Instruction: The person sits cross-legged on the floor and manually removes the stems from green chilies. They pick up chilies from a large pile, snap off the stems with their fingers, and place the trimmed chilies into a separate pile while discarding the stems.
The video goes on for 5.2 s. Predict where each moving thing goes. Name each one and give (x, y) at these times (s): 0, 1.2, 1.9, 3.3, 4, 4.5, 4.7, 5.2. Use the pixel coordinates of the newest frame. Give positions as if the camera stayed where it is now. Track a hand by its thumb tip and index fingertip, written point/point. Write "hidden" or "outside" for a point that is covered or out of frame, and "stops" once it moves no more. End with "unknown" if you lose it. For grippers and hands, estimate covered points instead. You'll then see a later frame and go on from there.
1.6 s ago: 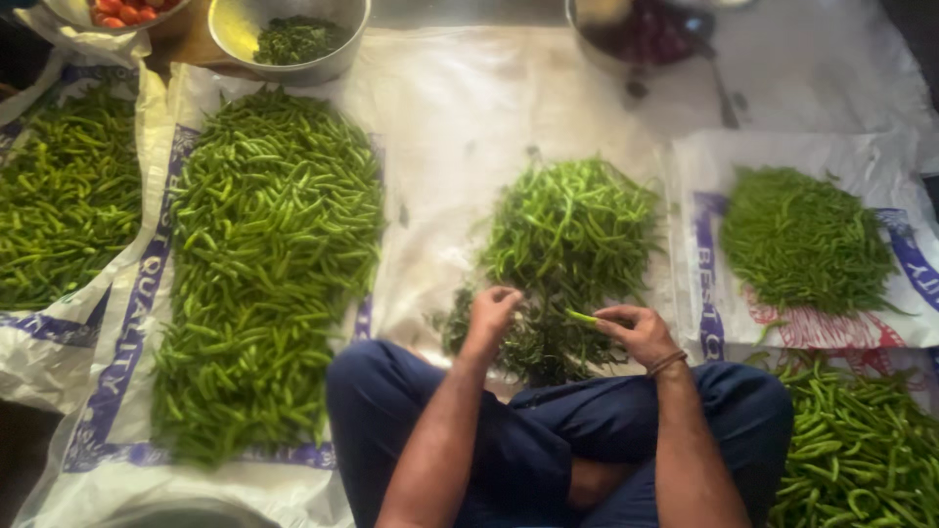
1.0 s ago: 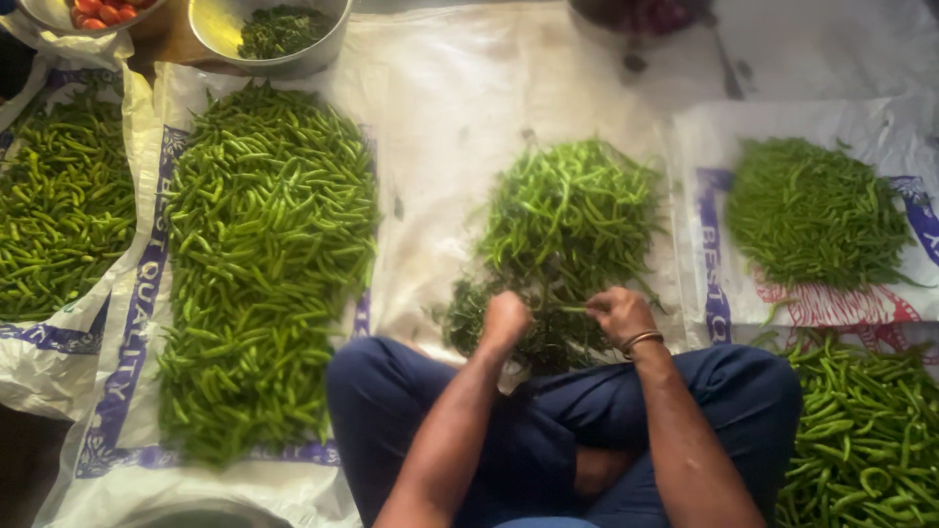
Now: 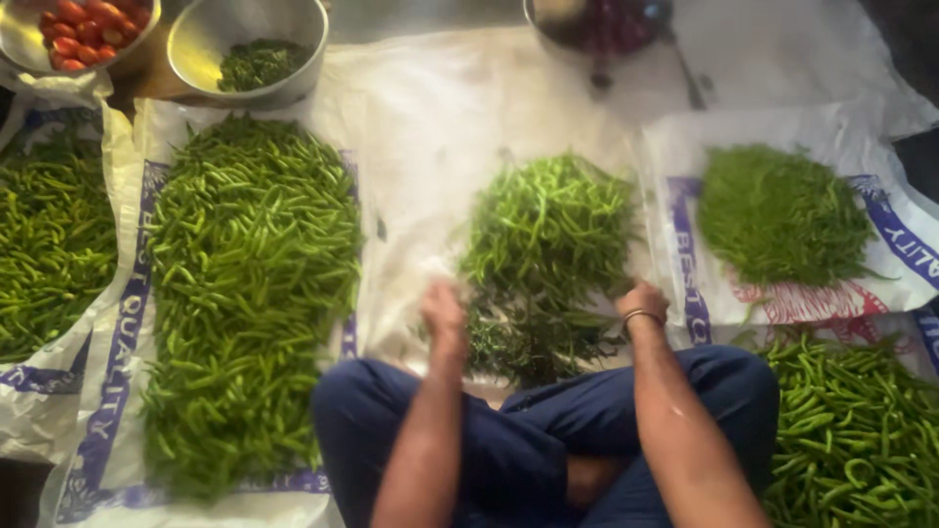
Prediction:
green chili: hidden (560, 306) (588, 297) hidden hidden hidden hidden hidden
left hand: (443, 279)/(451, 280) (526, 325)/(525, 309) (484, 294)/(486, 296) (505, 320)/(494, 304) (504, 311)/(504, 309) (517, 331)/(513, 328) (536, 329)/(534, 318) (471, 280)/(460, 275)
right hand: (623, 286)/(633, 279) (553, 306)/(552, 304) (574, 299)/(575, 292) (630, 290)/(628, 282) (573, 319)/(569, 311) (579, 315)/(579, 309) (561, 323)/(560, 317) (612, 280)/(609, 279)

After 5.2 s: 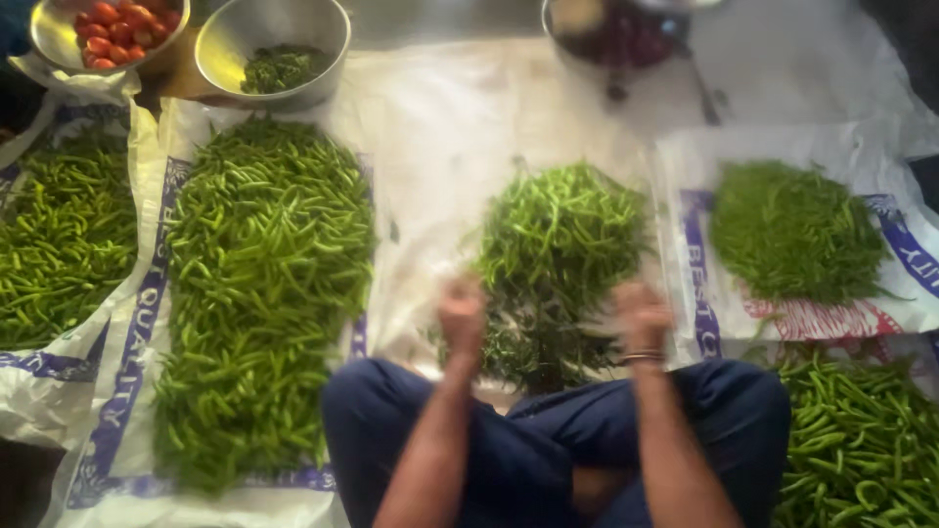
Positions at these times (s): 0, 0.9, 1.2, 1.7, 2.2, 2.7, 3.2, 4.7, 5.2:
left hand: (477, 282)/(466, 276) (526, 308)/(527, 309) (531, 316)/(530, 311) (527, 308)/(530, 305) (532, 310)/(530, 304) (530, 334)/(527, 327) (539, 322)/(539, 313) (535, 324)/(534, 326) (522, 331)/(521, 322)
right hand: (617, 286)/(615, 285) (558, 322)/(564, 314) (555, 322)/(564, 314) (555, 321)/(564, 317) (553, 320)/(562, 317) (556, 322)/(555, 316) (564, 314)/(562, 301) (601, 331)/(589, 325) (551, 320)/(551, 308)

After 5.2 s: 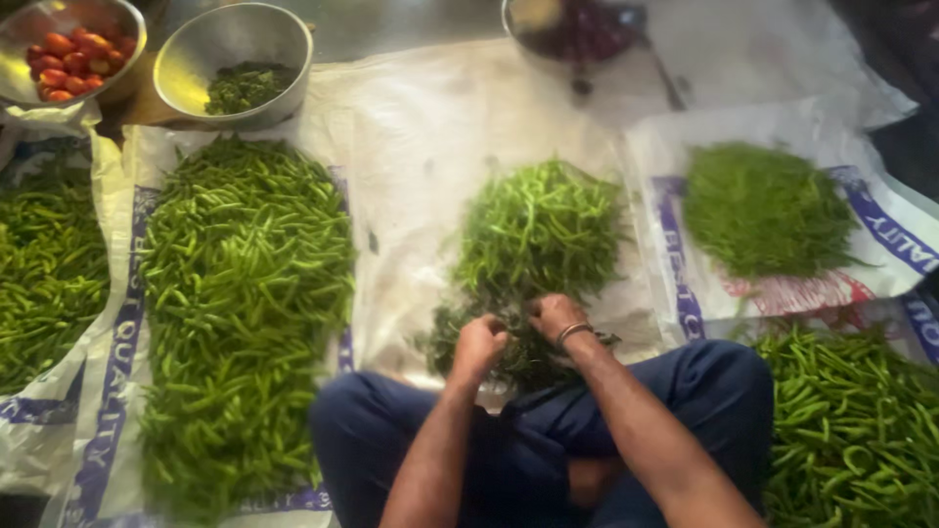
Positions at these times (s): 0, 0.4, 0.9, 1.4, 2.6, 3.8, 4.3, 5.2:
green chili: hidden hidden hidden (557, 288) (525, 310) hidden hidden hidden
left hand: (503, 335)/(502, 326) (529, 330)/(528, 323) (495, 328)/(485, 316) (535, 333)/(535, 333) (519, 330)/(517, 319) (484, 297)/(484, 293) (521, 309)/(523, 302) (515, 314)/(514, 311)
right hand: (532, 321)/(531, 309) (545, 353)/(548, 343) (571, 299)/(571, 294) (566, 317)/(560, 315) (539, 313)/(532, 307) (561, 302)/(562, 295) (551, 309)/(548, 306) (542, 309)/(542, 310)

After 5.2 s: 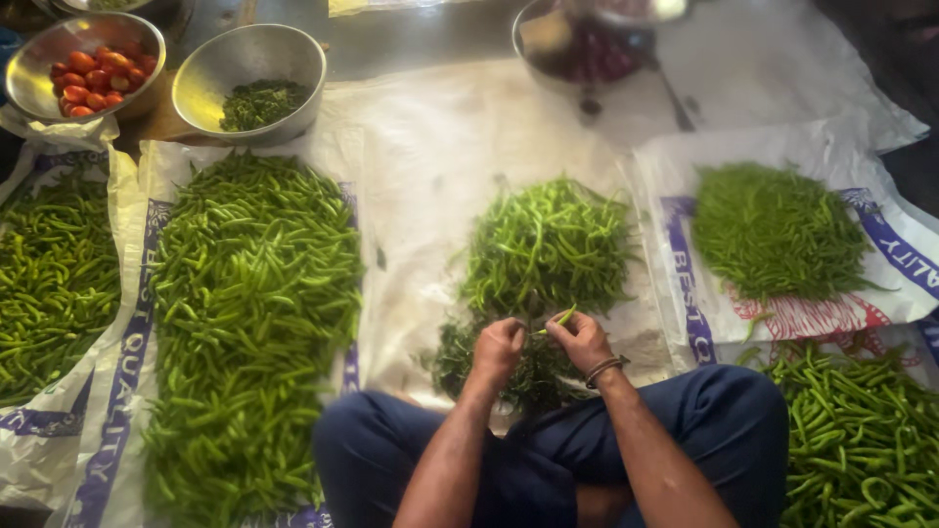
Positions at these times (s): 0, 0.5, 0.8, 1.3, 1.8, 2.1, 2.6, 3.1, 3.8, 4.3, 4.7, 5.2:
green chili: (563, 318) (532, 332) (535, 332) hidden hidden hidden hidden hidden hidden hidden hidden hidden
green chili: hidden hidden hidden hidden hidden hidden hidden (554, 336) (540, 342) (532, 326) (529, 330) (530, 336)
left hand: (522, 330)/(521, 327) (532, 342)/(533, 333) (531, 334)/(531, 328) (482, 317)/(482, 321) (525, 303)/(514, 300) (524, 302)/(511, 292) (495, 299)/(487, 297) (528, 341)/(534, 335) (481, 317)/(483, 317) (498, 317)/(496, 311) (504, 330)/(499, 330) (517, 344)/(516, 337)
right hand: (550, 325)/(550, 326) (549, 334)/(543, 319) (547, 331)/(542, 328) (573, 310)/(572, 311) (577, 325)/(564, 328) (578, 305)/(563, 312) (562, 309)/(552, 309) (565, 342)/(563, 333) (558, 329)/(553, 324) (535, 327)/(537, 323) (534, 331)/(536, 329) (547, 341)/(534, 325)

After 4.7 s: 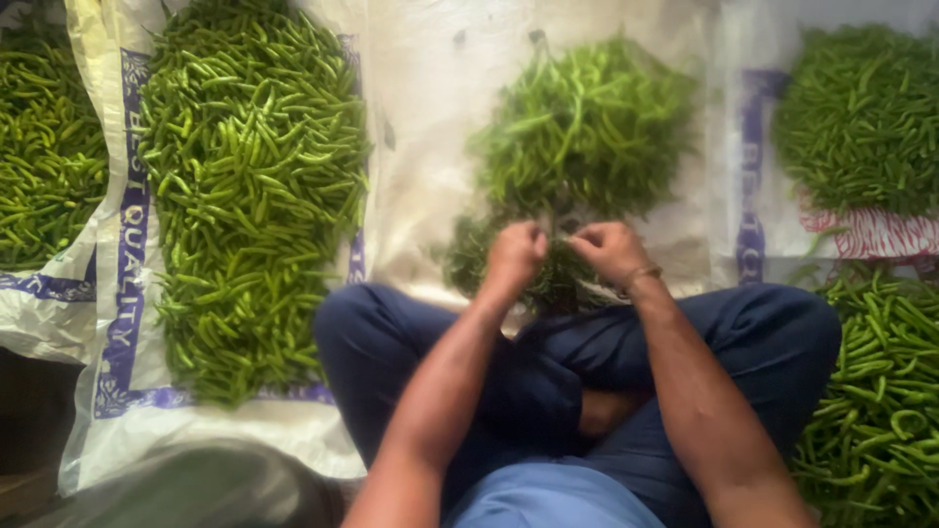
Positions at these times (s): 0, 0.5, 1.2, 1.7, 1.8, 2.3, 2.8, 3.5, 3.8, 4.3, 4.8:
left hand: (541, 236)/(536, 236) (555, 254)/(555, 246) (523, 239)/(524, 241) (488, 204)/(486, 203) (508, 219)/(505, 218) (587, 347)/(587, 341) (572, 267)/(578, 261) (491, 229)/(485, 219) (498, 240)/(498, 230) (539, 238)/(540, 236) (538, 230)/(539, 233)
right hand: (575, 241)/(577, 238) (589, 254)/(575, 236) (593, 248)/(595, 245) (630, 223)/(630, 216) (623, 243)/(631, 238) (593, 361)/(590, 353) (622, 292)/(619, 282) (607, 165)/(612, 156) (607, 183)/(616, 170) (566, 257)/(558, 250) (565, 246)/(564, 232)

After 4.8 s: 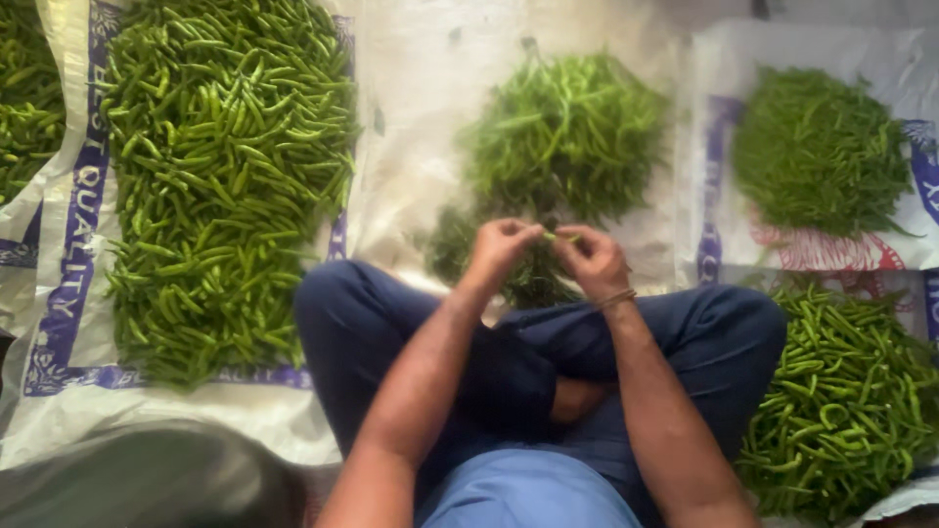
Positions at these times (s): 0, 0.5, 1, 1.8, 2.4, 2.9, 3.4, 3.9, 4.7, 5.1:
green chili: (550, 238) (583, 233) hidden hidden hidden hidden hidden hidden hidden hidden
green chili: hidden hidden hidden (576, 230) (563, 240) (543, 244) hidden hidden hidden hidden
green chili: hidden hidden hidden hidden hidden hidden hidden hidden (599, 215) (563, 233)
left hand: (535, 226)/(533, 229) (548, 235)/(552, 236) (501, 240)/(495, 229) (513, 220)/(511, 223) (534, 255)/(529, 243) (533, 248)/(532, 239) (459, 195)/(457, 200) (491, 215)/(490, 213) (507, 227)/(506, 222) (537, 235)/(539, 228)
right hand: (563, 242)/(562, 230) (587, 238)/(586, 233) (598, 161)/(612, 152) (566, 232)/(565, 227) (561, 242)/(558, 231) (558, 241)/(554, 239) (635, 215)/(630, 210) (605, 217)/(606, 211) (604, 229)/(612, 215) (573, 255)/(574, 241)

